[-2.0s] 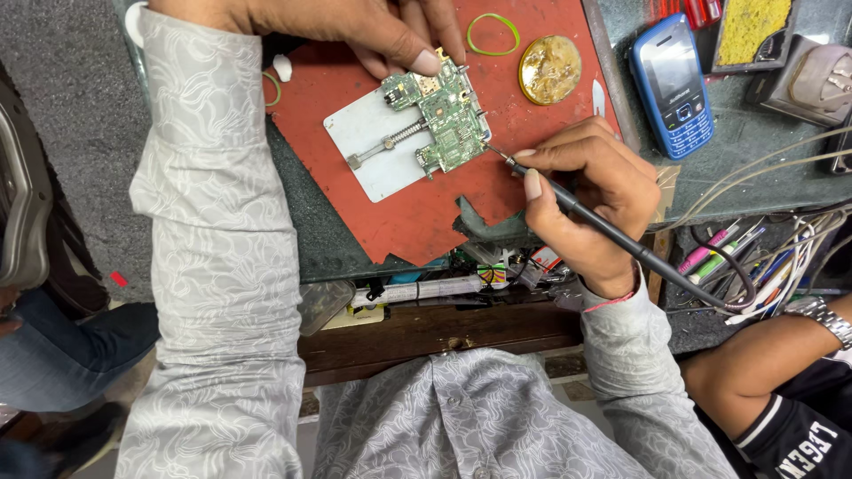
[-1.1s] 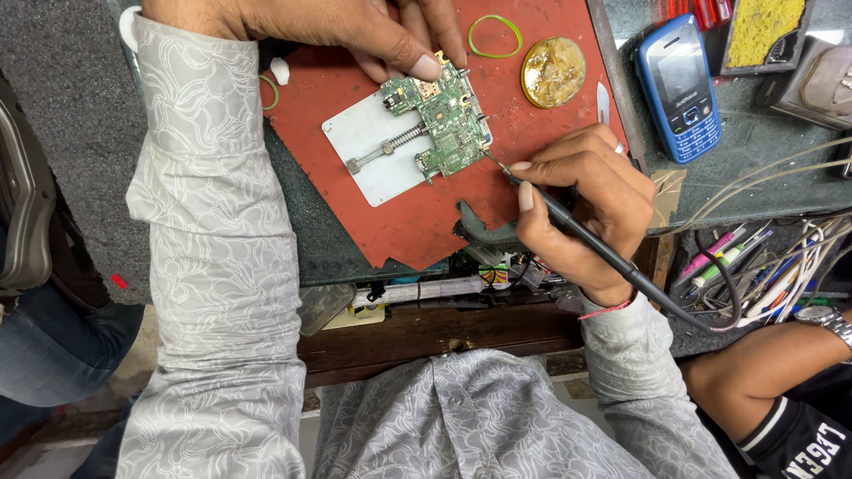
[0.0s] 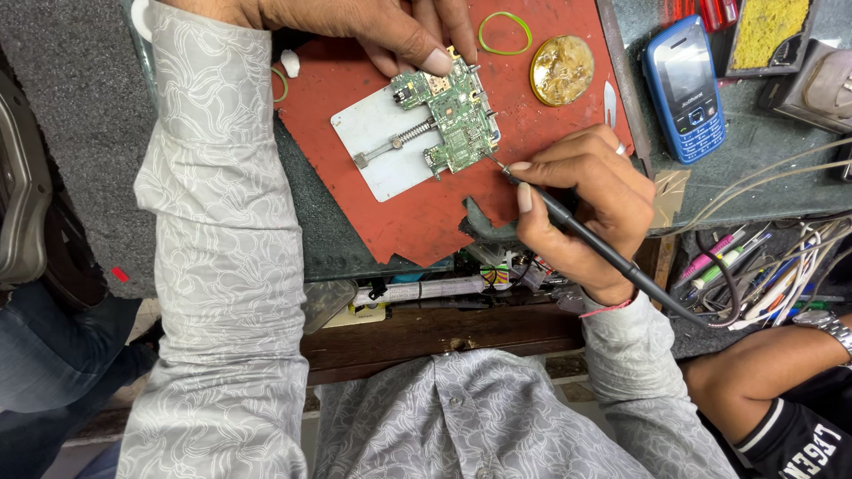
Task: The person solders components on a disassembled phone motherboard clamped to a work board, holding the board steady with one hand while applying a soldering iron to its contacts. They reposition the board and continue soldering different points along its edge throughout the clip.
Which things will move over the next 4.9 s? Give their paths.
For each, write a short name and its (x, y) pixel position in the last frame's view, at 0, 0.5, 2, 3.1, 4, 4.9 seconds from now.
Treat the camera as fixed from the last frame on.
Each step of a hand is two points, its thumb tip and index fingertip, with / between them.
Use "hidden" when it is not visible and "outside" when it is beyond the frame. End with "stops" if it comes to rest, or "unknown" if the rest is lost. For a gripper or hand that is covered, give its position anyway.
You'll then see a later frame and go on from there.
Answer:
left hand: (447, 62)/(462, 46) (444, 65)/(459, 45) (441, 65)/(461, 48) (437, 61)/(456, 45) (436, 56)/(460, 44) (411, 65)/(450, 52)

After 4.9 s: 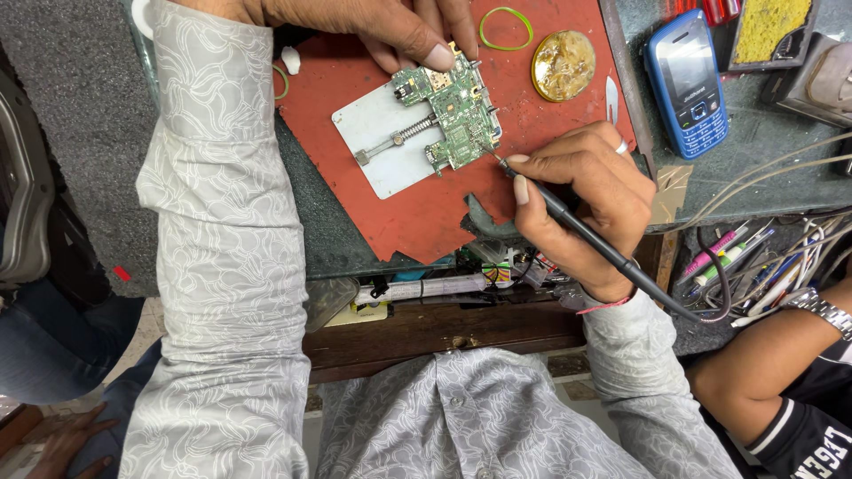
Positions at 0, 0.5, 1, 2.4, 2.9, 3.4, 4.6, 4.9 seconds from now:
black soldering iron: (594, 241) (594, 240) (593, 239) (594, 243) (662, 231) (645, 271) (562, 320) (582, 314)
left hand: (413, 60)/(451, 46) (437, 59)/(460, 44) (433, 57)/(451, 42) (411, 81)/(461, 69) (434, 73)/(460, 61) (433, 82)/(455, 67) (446, 53)/(460, 40) (448, 57)/(461, 38)
right hand: (524, 175)/(527, 163) (526, 177)/(531, 166) (524, 173)/(531, 164) (522, 176)/(532, 167) (613, 147)/(611, 160) (591, 181)/(594, 187) (549, 255)/(545, 239) (559, 239)/(557, 228)

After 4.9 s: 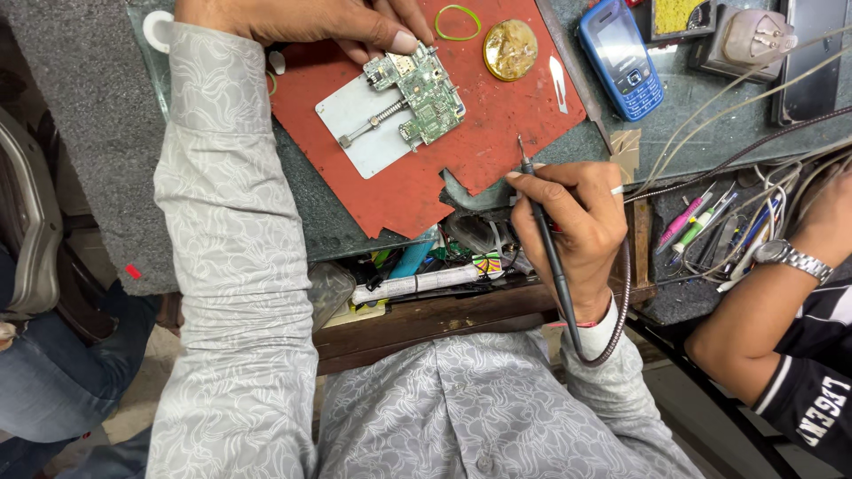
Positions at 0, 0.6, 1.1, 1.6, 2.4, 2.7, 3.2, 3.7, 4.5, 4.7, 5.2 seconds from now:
black soldering iron: (551, 253) (577, 208) (595, 134) (559, 156) (582, 172) (580, 170) (563, 155) (569, 154) (550, 164) (558, 155) (556, 157)
right hand: (523, 191)/(517, 176) (542, 146)/(553, 128) (525, 86)/(532, 74) (507, 97)/(513, 89) (532, 123)/(538, 119) (531, 124)/(538, 116) (520, 103)/(529, 90) (525, 100)/(533, 87) (506, 115)/(509, 89) (518, 108)/(521, 82) (517, 111)/(518, 91)

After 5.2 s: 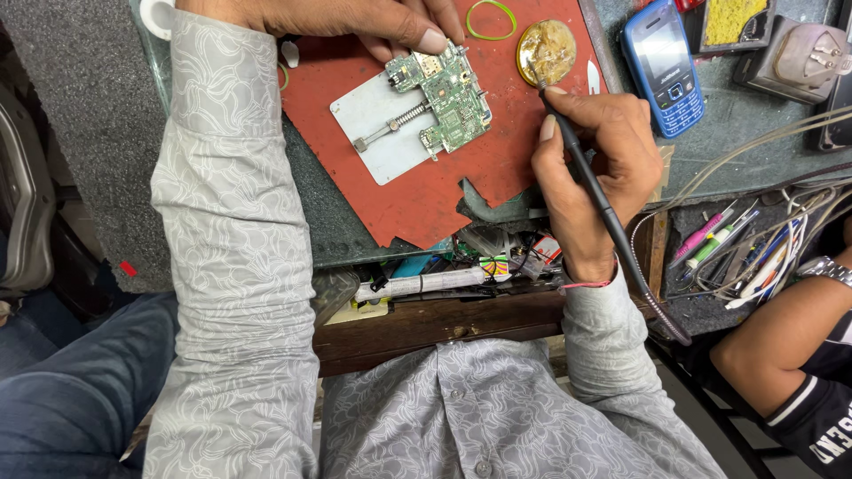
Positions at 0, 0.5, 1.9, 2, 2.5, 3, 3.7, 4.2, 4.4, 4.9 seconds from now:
black soldering iron: (590, 180) (617, 164) (571, 217) (571, 217) (570, 216) (572, 216) (584, 202) (584, 200) (590, 198) (576, 209)
right hand: (551, 126)/(556, 105) (558, 125)/(565, 109) (508, 164)/(510, 141) (507, 166)/(511, 142) (506, 163)/(511, 142) (509, 163)/(512, 142) (514, 155)/(516, 141) (514, 155)/(515, 144) (518, 151)/(518, 142) (513, 161)/(513, 143)

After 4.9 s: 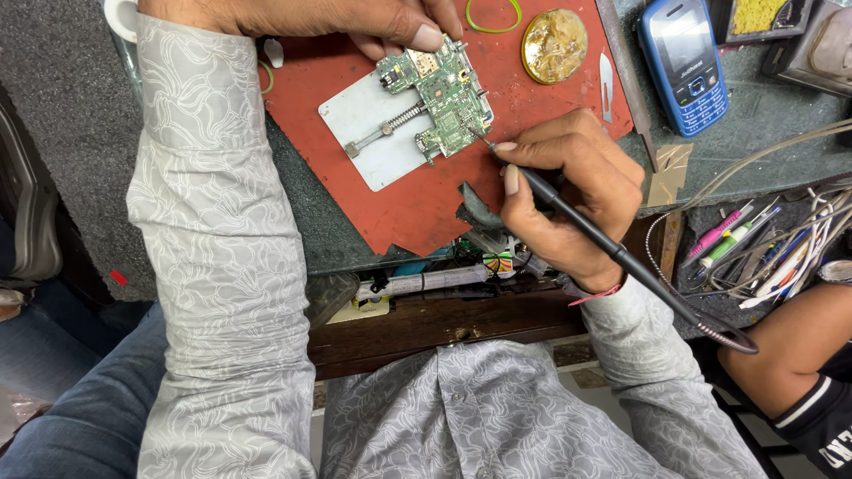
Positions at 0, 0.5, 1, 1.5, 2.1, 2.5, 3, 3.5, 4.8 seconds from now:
black soldering iron: (583, 224) (588, 220) (600, 212) (588, 220) stops

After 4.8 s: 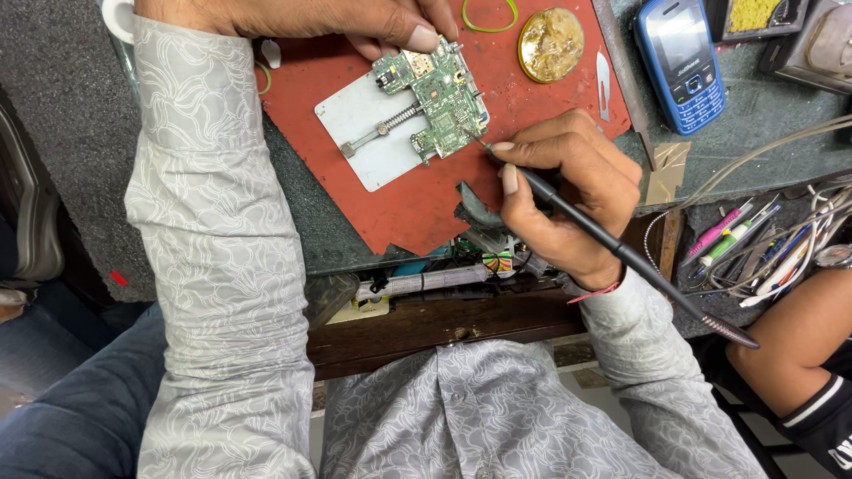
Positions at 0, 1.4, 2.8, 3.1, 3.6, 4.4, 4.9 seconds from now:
black soldering iron: (583, 221) (602, 205) (624, 175) (637, 187) (624, 193) (586, 213) (596, 223)
right hand: (509, 169)/(514, 153) (530, 142)/(531, 149) (519, 142)/(526, 119) (539, 143)/(535, 141) (531, 142)/(534, 132) (501, 158)/(510, 138) (521, 154)/(524, 138)

